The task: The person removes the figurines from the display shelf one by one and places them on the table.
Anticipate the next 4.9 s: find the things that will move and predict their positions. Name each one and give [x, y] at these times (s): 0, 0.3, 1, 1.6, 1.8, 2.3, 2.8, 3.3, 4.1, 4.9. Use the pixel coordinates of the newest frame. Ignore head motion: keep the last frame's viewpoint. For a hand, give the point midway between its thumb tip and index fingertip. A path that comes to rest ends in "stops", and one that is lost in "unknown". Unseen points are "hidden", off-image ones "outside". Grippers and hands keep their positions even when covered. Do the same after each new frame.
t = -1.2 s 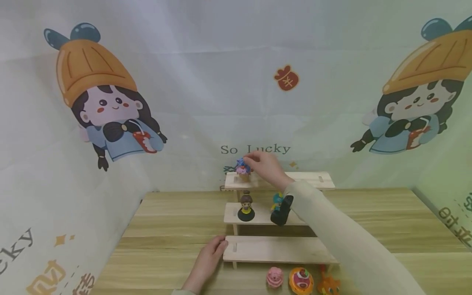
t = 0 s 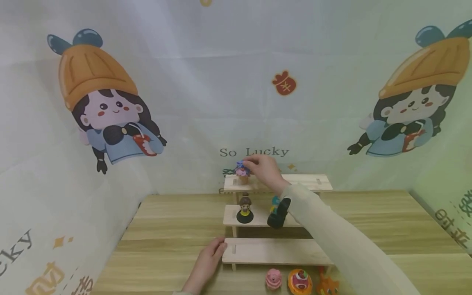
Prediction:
blue and pink ice cream cone figurine: [243, 172] [244, 172] [250, 172] [252, 173] [251, 176] [245, 181] [242, 195] [241, 212] [240, 243] [240, 272]
right hand: [237, 161] [237, 161] [244, 161] [245, 163] [244, 165] [239, 169] [235, 181] [235, 195] [233, 224] [232, 251]

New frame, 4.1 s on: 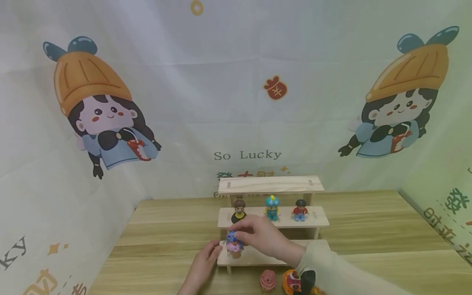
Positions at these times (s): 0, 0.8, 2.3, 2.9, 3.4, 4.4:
blue and pink ice cream cone figurine: [235, 244] [235, 274] [236, 282] stops
right hand: [227, 226] [227, 253] [228, 264] [228, 267] [231, 265] [255, 248]

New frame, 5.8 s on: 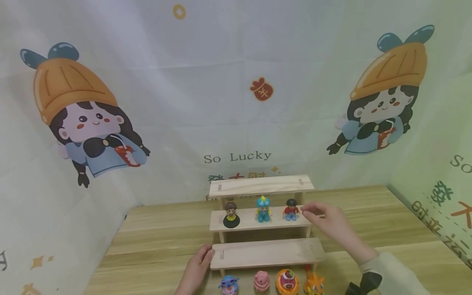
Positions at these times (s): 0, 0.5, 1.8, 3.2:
black-haired figurine in red shirt: [291, 210] [291, 210] [291, 210] [304, 241]
right hand: [291, 206] [288, 196] [281, 195] [294, 224]

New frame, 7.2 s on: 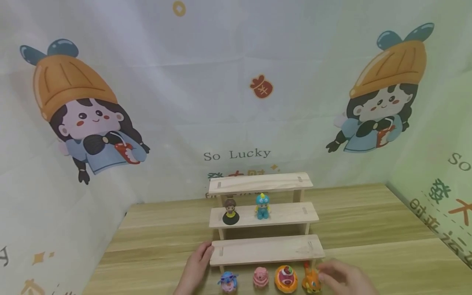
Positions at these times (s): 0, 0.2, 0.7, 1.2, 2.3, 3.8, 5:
teal figurine with yellow crest: [263, 206] [263, 206] [263, 206] [263, 206] [263, 206] [264, 207] [270, 223]
right hand: [304, 263] [301, 255] [289, 234] [276, 213] [257, 192] [256, 192] [261, 206]

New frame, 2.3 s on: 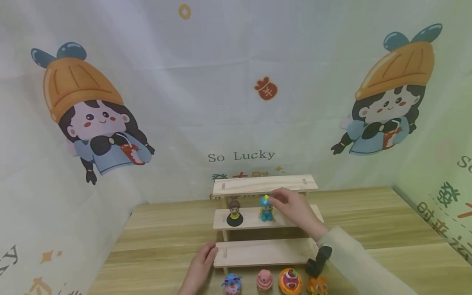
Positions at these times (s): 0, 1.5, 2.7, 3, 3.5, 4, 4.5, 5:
teal figurine with yellow crest: [266, 208] [269, 208] [275, 225] [276, 234] [279, 250] [284, 271] [282, 288] [282, 293]
right hand: [261, 193] [260, 193] [265, 208] [265, 215] [268, 232] [272, 250] [271, 272] [270, 280]

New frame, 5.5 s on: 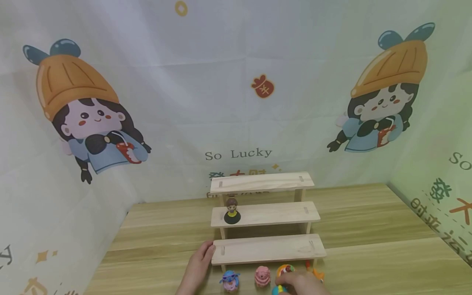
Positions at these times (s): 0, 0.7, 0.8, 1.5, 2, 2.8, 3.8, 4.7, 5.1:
right hand: [269, 278] [267, 280] [267, 280] [268, 275] [267, 265] [261, 247] [252, 220] [236, 199] [230, 197]

